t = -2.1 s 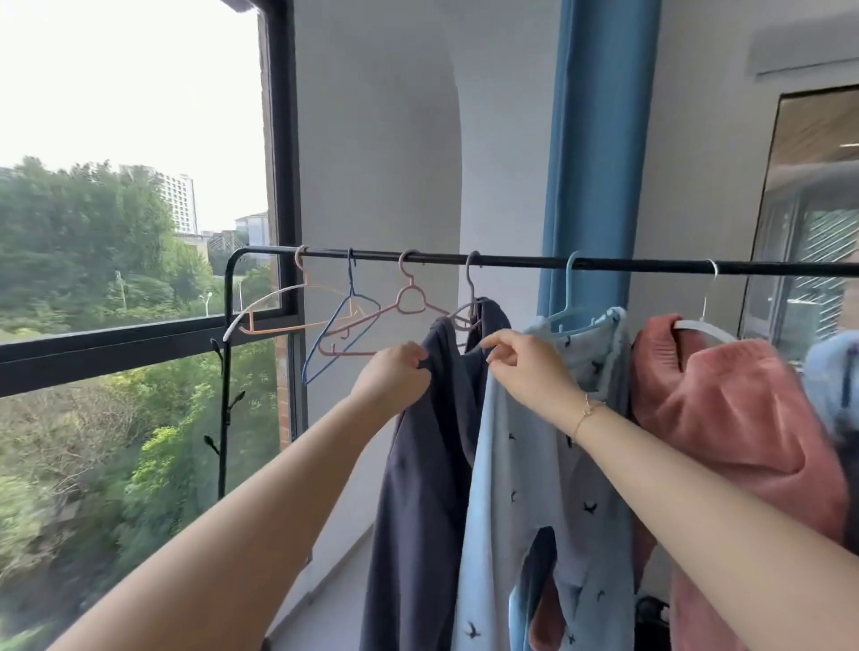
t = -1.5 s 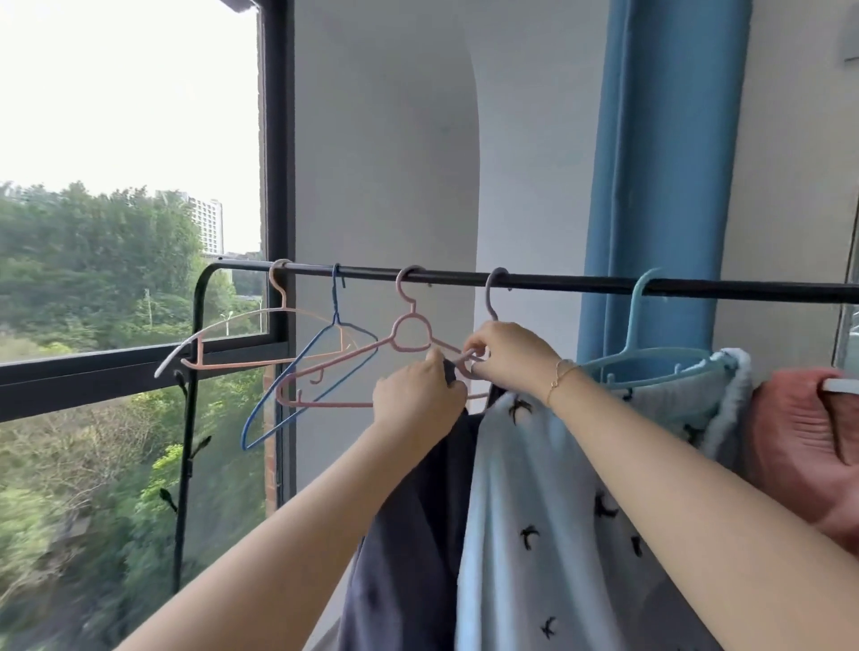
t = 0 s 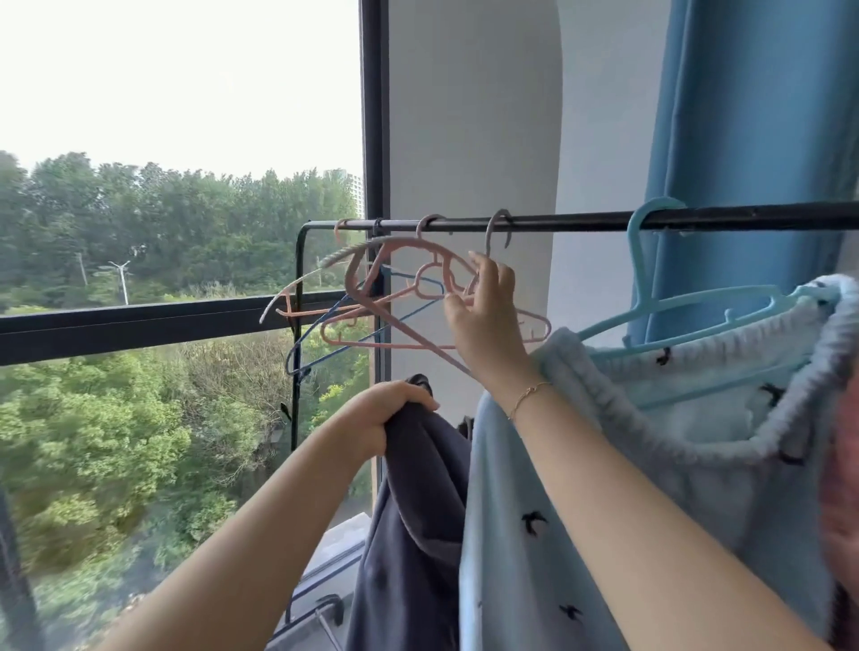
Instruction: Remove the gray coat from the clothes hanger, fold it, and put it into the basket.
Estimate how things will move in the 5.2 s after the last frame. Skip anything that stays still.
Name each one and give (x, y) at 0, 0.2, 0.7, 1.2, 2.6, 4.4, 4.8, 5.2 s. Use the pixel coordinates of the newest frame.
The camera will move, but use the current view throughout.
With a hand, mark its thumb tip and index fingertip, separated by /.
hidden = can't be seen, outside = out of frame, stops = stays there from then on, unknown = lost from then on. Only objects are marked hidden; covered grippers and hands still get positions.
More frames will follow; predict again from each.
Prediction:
gray hooded coat: (413, 523) (393, 567) outside outside hidden hidden hidden hidden
mauve plastic hanger: (450, 289) (477, 316) (509, 344) hidden hidden hidden hidden hidden
left hand: (439, 415)/(431, 412) (416, 445)/(410, 434) (220, 626)/(217, 584) unknown
right hand: (450, 290)/(467, 252) (436, 328)/(431, 285) (307, 624)/(255, 622) outside outside unknown

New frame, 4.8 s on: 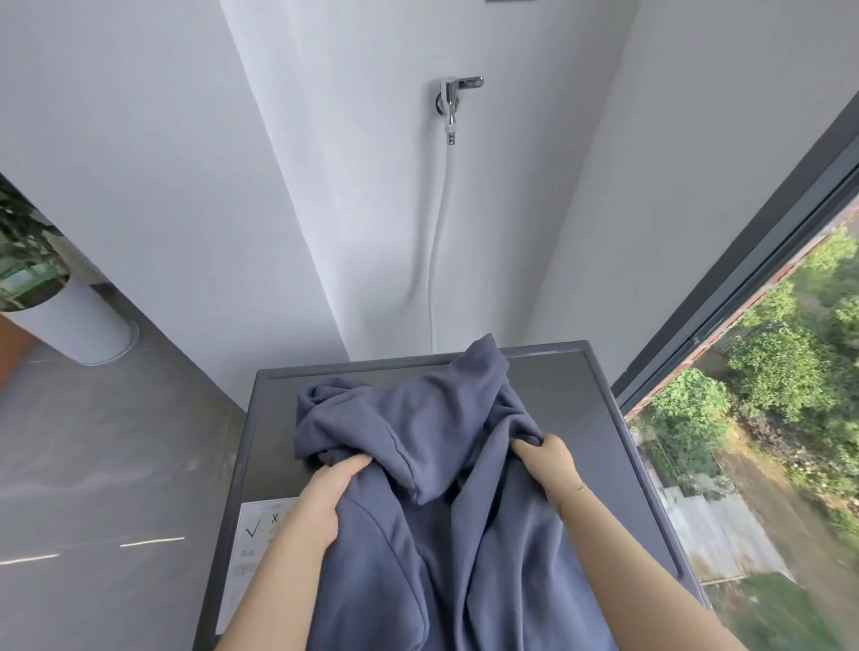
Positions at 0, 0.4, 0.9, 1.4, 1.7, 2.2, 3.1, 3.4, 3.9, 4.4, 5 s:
gray hooded coat: (450, 517) (440, 487) (356, 517) (403, 517) (411, 495) (426, 487) (379, 544) (383, 554) (414, 538) (423, 547) (432, 536)
left hand: (372, 437)/(356, 451) (299, 413)/(329, 424) (237, 495)/(207, 469) (325, 465)/(331, 450) (339, 492)/(322, 469) (315, 538)/(323, 517) (129, 551)/(147, 543) (148, 625)/(116, 583) (419, 584)/(418, 533) (459, 606)/(428, 522) (457, 454)/(455, 409)
right hand: (513, 442)/(526, 449) (521, 320)/(510, 310) (398, 412)/(386, 383) (479, 524)/(496, 499) (478, 441)/(482, 421) (457, 552)/(441, 509) outside/(399, 591) outside/(389, 638) (611, 624)/(638, 638) (671, 628)/outside (587, 483)/(578, 466)

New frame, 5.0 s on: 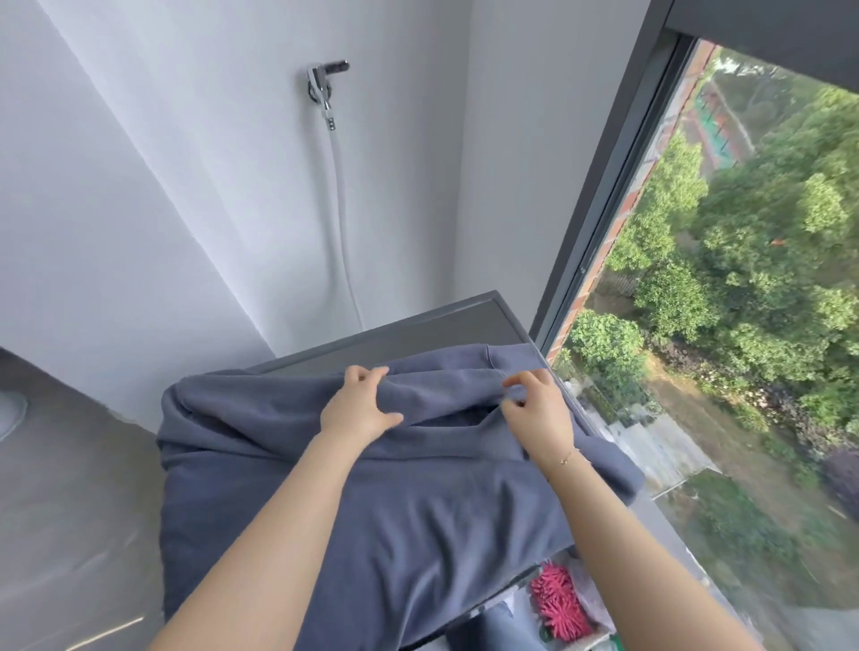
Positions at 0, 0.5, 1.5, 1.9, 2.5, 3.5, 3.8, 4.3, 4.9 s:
gray hooded coat: (389, 490) (379, 415) (377, 438) (404, 412) (412, 434) (424, 435) (422, 424) (416, 413) (408, 426)
left hand: (397, 411)/(387, 372) (305, 259)/(307, 258) (407, 340)/(403, 339) (425, 224)/(414, 227) (433, 336)/(420, 308) (494, 342)/(474, 301) (498, 371)/(470, 333) (494, 325)/(486, 339) (480, 343)/(487, 312)
right hand: (513, 403)/(503, 391) (485, 373)/(484, 383) (482, 472)/(493, 455) (532, 454)/(535, 445) (565, 445)/(593, 466) (621, 440)/(641, 436) (594, 434)/(612, 449) (542, 492)/(523, 495) (544, 412)/(558, 414)

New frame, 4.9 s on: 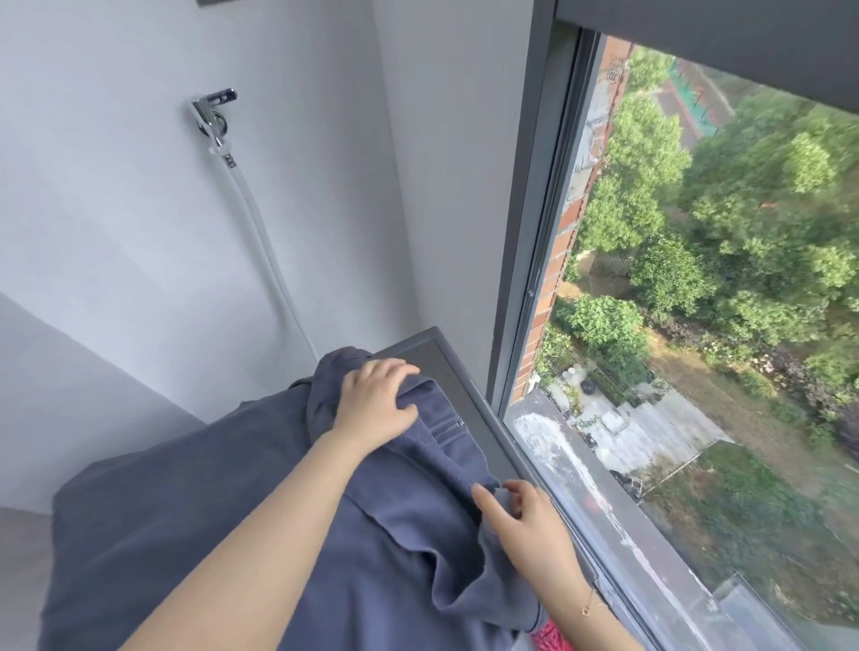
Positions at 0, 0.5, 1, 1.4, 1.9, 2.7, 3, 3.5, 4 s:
gray hooded coat: (315, 523) (341, 502) (340, 501) (340, 506) (390, 499) (315, 595) (302, 620) (297, 648) outside
left hand: (405, 402)/(413, 363) (395, 310)/(410, 314) (382, 329)/(379, 310) (403, 364)/(391, 355) (441, 333)/(434, 310) outside/(322, 603) outside outside outside
right hand: (474, 490)/(498, 481) (523, 472)/(515, 471) (585, 474)/(569, 453) (509, 586)/(536, 549) (616, 537)/(649, 573) (488, 650)/outside (536, 611)/(517, 625) (594, 633)/(580, 611) (555, 636)/outside

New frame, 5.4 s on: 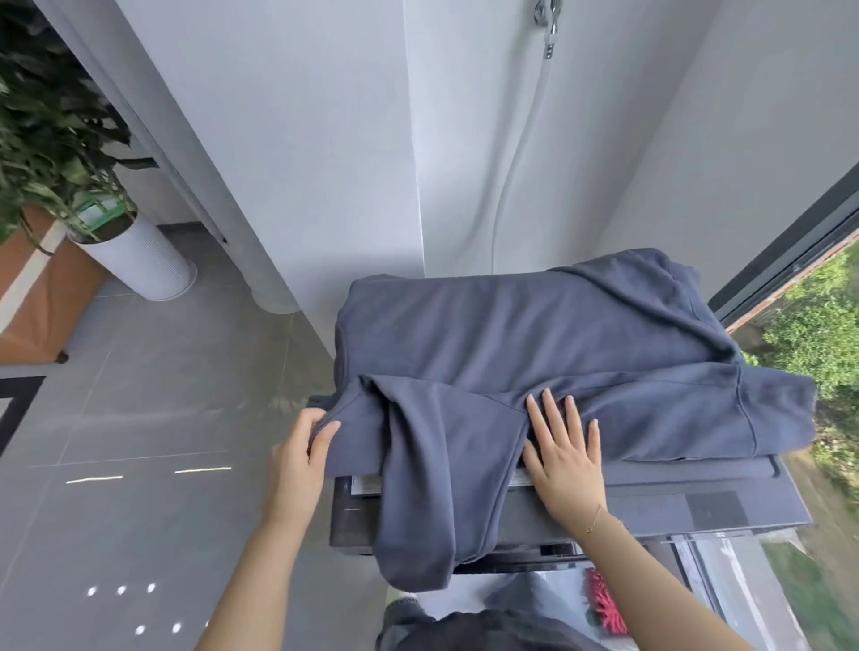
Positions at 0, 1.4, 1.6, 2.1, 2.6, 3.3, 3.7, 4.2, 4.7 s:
gray hooded coat: (530, 369) (507, 381) (507, 383) (524, 362) (543, 360) (538, 359) (542, 357) (546, 361) (540, 366)
left hand: (333, 424)/(327, 429) (429, 428)/(429, 428) (424, 406)/(421, 398) (417, 373)/(434, 373) (420, 386)/(436, 381) (410, 374)/(431, 372) (422, 394)/(430, 378) (420, 411)/(424, 405) (345, 419)/(320, 418)
right hand: (525, 443)/(530, 404) (483, 579)/(482, 569) (570, 537)/(578, 547) (637, 384)/(639, 396) (687, 309)/(668, 323) (617, 322)/(616, 335) (723, 326)/(711, 324) (752, 404)/(765, 403) (551, 408)/(546, 381)

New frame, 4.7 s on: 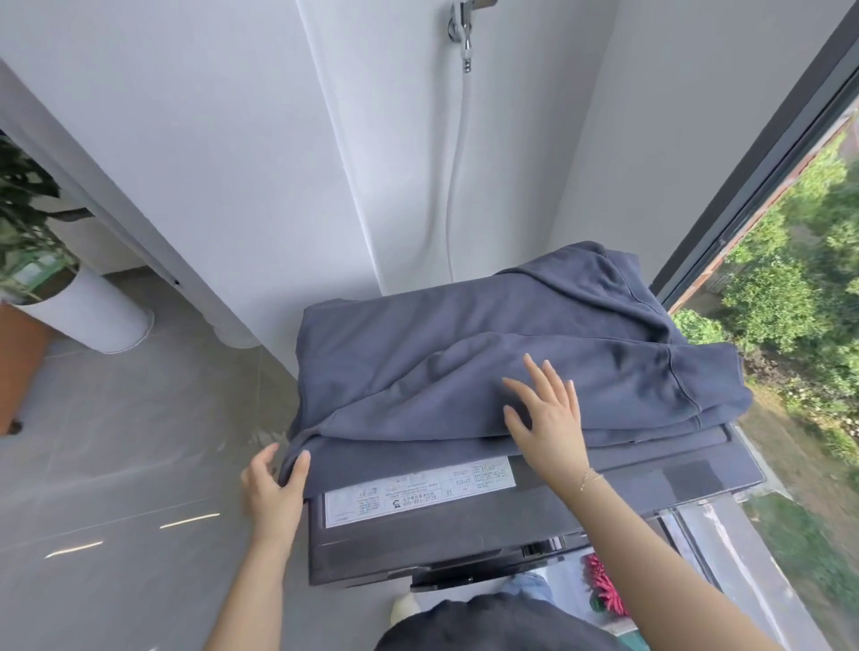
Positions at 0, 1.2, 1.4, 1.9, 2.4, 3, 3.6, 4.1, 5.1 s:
gray hooded coat: (497, 369) (490, 392) (487, 390) (498, 383) (494, 384) (496, 379) (497, 363) (500, 340) (488, 391)
left hand: (308, 452)/(286, 454) (415, 414)/(414, 396) (446, 412)/(432, 413) (426, 404)/(417, 416) (427, 400)/(414, 379) (389, 308)/(387, 299) (417, 284)/(415, 296) (404, 261)/(407, 270) (392, 264)/(387, 291)
right hand: (512, 409)/(505, 383) (649, 414)/(629, 370) (692, 406)/(677, 369) (699, 357)/(692, 357) (587, 383)/(588, 349) (598, 294)/(575, 285) (603, 233)/(599, 246) (665, 237)/(657, 236) (481, 347)/(485, 331)

